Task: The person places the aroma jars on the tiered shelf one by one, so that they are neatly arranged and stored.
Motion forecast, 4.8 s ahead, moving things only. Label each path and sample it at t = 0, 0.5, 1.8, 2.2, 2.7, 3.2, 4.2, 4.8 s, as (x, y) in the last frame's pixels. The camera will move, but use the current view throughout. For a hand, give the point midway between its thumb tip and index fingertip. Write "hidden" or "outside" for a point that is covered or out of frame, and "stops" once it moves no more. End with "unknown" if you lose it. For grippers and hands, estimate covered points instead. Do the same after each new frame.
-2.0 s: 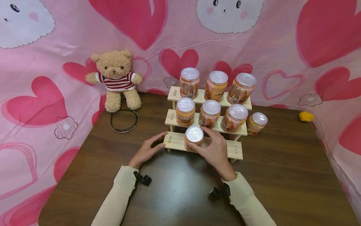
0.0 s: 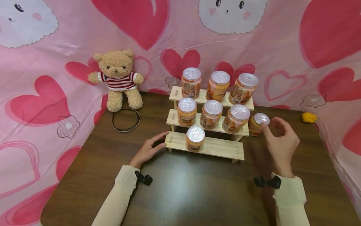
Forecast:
orange aroma jar with silver lid: (258, 124) (258, 124) (259, 124) (262, 125) (268, 126) (275, 127) (272, 133) (253, 138)
right hand: (271, 120) (268, 119) (264, 120) (268, 121) (275, 121) (282, 122) (281, 127) (260, 134)

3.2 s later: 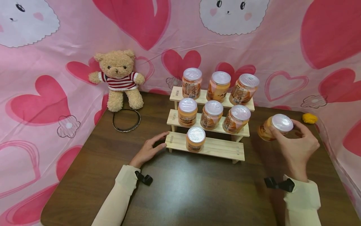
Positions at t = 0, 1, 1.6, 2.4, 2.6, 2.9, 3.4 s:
orange aroma jar with silver lid: (275, 127) (272, 134) (254, 138) (229, 142) (226, 142) (224, 143) hidden
right hand: (283, 122) (282, 128) (261, 135) (232, 139) (230, 139) (228, 140) unknown

